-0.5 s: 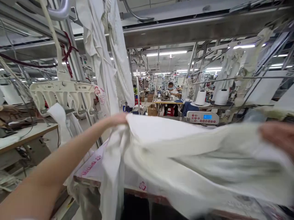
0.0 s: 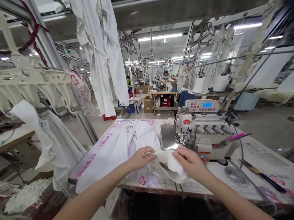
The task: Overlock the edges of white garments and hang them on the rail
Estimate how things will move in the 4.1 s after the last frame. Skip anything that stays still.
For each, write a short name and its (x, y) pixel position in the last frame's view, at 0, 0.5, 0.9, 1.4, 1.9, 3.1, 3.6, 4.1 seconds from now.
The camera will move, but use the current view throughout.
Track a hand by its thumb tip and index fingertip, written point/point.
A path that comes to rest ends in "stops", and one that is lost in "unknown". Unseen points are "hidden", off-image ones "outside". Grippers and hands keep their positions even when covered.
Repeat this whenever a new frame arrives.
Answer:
white trousers: (138, 150) (137, 146) (145, 148) (152, 146) (157, 143) (150, 174) (146, 164) (149, 164)
left hand: (157, 157)/(157, 157) (137, 160)/(141, 159) (165, 135)/(164, 139) (176, 132)/(179, 133) (176, 130)/(177, 129) outside (165, 166)/(161, 168) (163, 150)/(160, 157)
right hand: (174, 154)/(178, 163) (181, 174)/(175, 173) (169, 169)/(166, 178) (188, 159)/(185, 167) (187, 156)/(194, 168) outside outside (188, 208)/outside

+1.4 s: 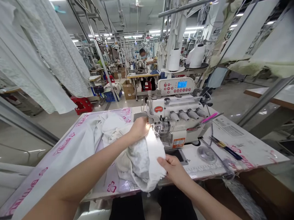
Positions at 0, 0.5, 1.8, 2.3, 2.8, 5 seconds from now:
white trousers: (117, 150) (121, 145) (110, 191) (107, 178) (108, 180) (109, 182)
left hand: (148, 124)/(152, 124) (147, 123)/(148, 121) outside (134, 171)/(130, 173) (128, 154)/(126, 163) (124, 162)/(125, 170)
right hand: (159, 158)/(158, 165) (159, 153)/(166, 166) outside outside outside outside

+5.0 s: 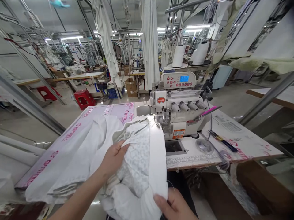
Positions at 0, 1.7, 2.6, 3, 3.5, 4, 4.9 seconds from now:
white trousers: (115, 159) (114, 163) (119, 157) (117, 147) (112, 144) (109, 149) (121, 168)
left hand: (128, 144)/(128, 151) outside (130, 132)/(124, 141) (131, 111)/(128, 117) (150, 151)/(149, 154) (144, 163)/(139, 153) outside
right hand: (156, 201)/(156, 215) outside unknown

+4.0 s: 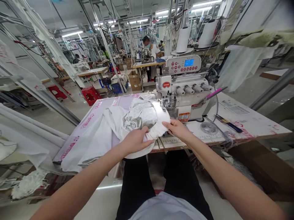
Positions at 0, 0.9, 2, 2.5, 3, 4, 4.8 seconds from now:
white trousers: (122, 128) (133, 144) (127, 138) (129, 130) (129, 119) (132, 130) (127, 126)
left hand: (152, 139)/(147, 133) (155, 196)/(161, 200) (138, 124)/(140, 127) (138, 105)/(138, 104) (139, 91)/(140, 91) (163, 173)/(164, 184) (144, 130)/(146, 126)
right hand: (163, 122)/(166, 128) (156, 195)/(162, 208) unknown

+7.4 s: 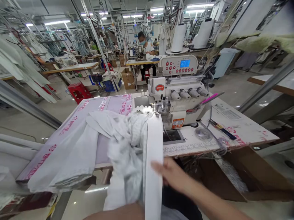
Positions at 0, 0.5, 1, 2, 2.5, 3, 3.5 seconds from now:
white trousers: (117, 147) (111, 148) (115, 143) (122, 150) (113, 149) (115, 147) (114, 135)
left hand: outside (140, 140)/(128, 127) (122, 127)/(125, 129) outside (140, 151)/(133, 141) (124, 124)/(125, 130) (128, 107)/(127, 106)
right hand: (152, 164)/(154, 178) (150, 206)/(150, 217) (153, 184)/(153, 194) (150, 197)/(155, 213) outside unknown

